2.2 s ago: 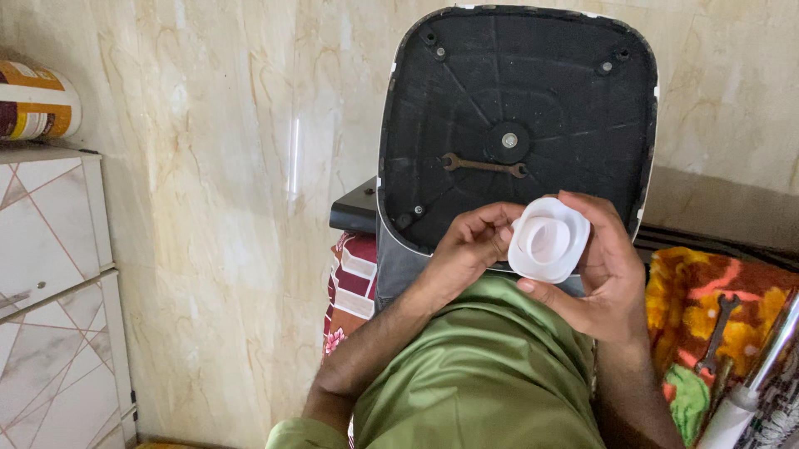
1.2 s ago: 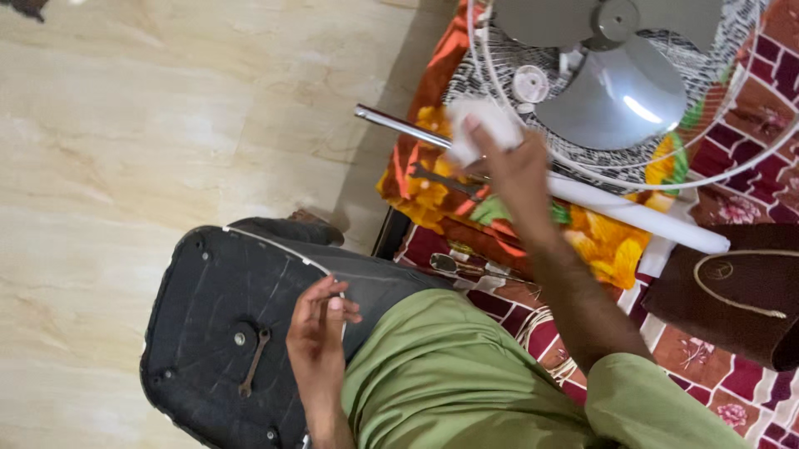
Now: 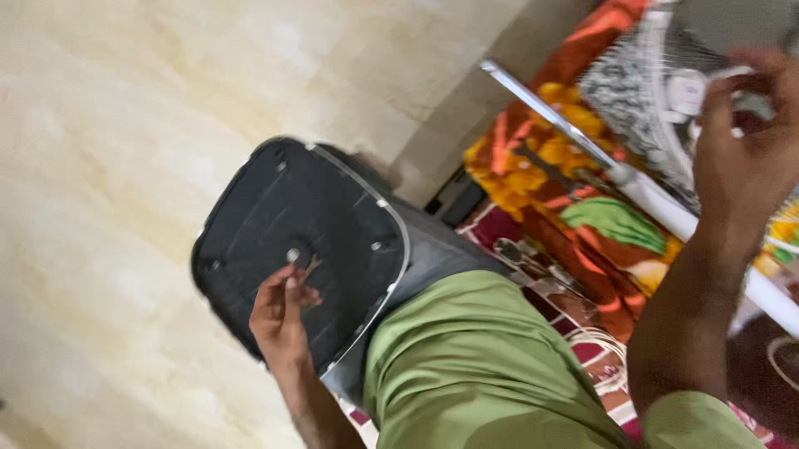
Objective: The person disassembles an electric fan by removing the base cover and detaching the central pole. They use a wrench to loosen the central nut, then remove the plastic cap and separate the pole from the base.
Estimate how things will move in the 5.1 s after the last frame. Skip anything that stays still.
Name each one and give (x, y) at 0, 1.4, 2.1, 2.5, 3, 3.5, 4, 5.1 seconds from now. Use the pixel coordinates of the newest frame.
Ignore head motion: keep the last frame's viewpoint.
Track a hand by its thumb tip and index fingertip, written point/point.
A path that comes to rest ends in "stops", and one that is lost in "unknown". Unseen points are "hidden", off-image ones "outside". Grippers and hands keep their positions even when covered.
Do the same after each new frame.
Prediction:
silver bolt: (292, 254) (288, 256) (290, 252) (288, 251) (270, 251) (315, 273) (325, 294) (324, 304)
left hand: (290, 282)/(292, 270) (296, 259)/(291, 240) (299, 247)/(293, 246) (299, 247)/(291, 243) (273, 238)/(279, 232) (328, 284)/(335, 272) (340, 294)/(341, 283) (337, 303)/(331, 294)
right hand: (709, 100)/(721, 71) (364, 284)/(345, 271) (332, 266)/(322, 247) (308, 247)/(296, 239) (282, 239)/(268, 230) (325, 262)/(318, 253) (341, 282)/(328, 275) (347, 234)/(294, 252)

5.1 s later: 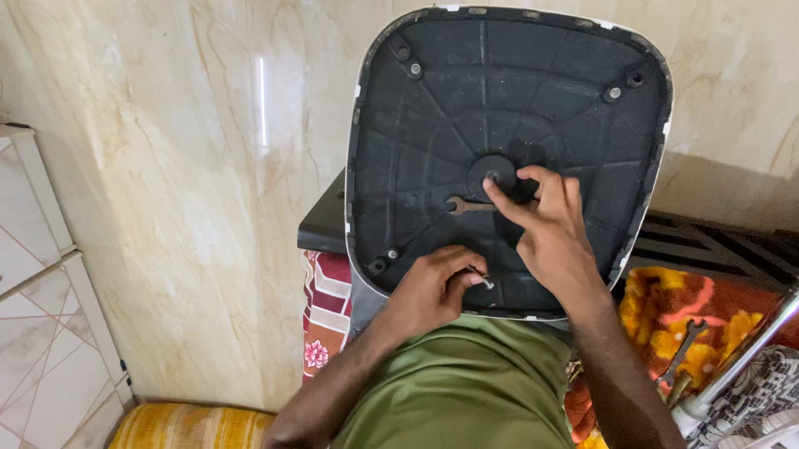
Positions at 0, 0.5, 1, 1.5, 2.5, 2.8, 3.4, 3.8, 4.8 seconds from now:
silver bolt: (483, 281) (484, 278) (485, 267) (492, 274) (572, 291) (656, 311) outside (703, 419) (665, 407)
left hand: (477, 280)/(483, 269) (475, 279)/(483, 267) (477, 268)/(481, 259) (476, 265)/(475, 250) (524, 275)/(523, 262) (559, 286)/(556, 274) (560, 266)/(557, 257) (557, 266)/(554, 256) (563, 274)/(565, 265)
right hand: (535, 226)/(485, 190) (543, 221)/(525, 164) (519, 223)/(507, 205) (490, 279)/(496, 261) (563, 296)/(548, 287) (624, 306)/(617, 293) outside (683, 427)/(691, 410) (645, 396)/(657, 385)

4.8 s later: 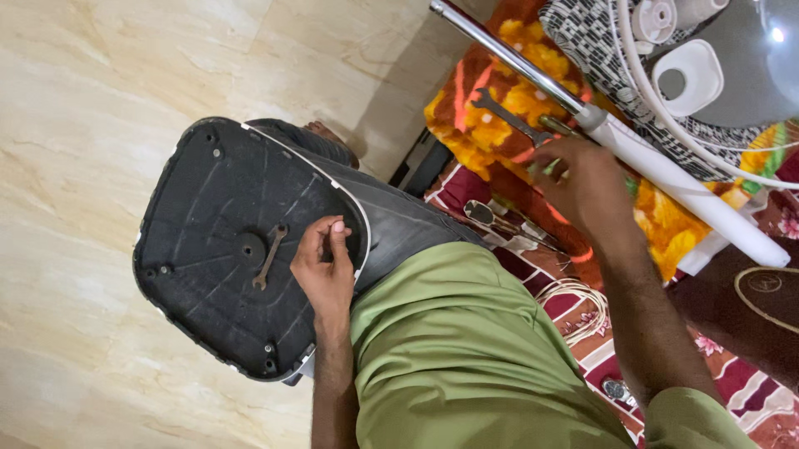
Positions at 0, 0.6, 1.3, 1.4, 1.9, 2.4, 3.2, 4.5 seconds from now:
silver bolt: (551, 166) (574, 166) (574, 166) (574, 166) (574, 166) (574, 166) (574, 166) hidden
olive-handled screwdriver: (559, 127) (559, 127) (563, 118) (554, 123) (520, 102) (339, 206) (334, 214) (350, 215)
left hand: (339, 226)/(338, 218) (304, 246)/(308, 242) (299, 253)/(302, 249) (296, 254)/(300, 250) (286, 277)/(289, 268) (288, 294)/(275, 283) (358, 241)/(328, 209) (355, 235)/(345, 218)
right hand: (534, 178)/(533, 159) (510, 197)/(502, 188) (556, 125)/(558, 104) (551, 133)/(553, 114) (526, 110)/(526, 97) (343, 201)/(339, 180) (339, 205)/(327, 189) (352, 212)/(337, 218)

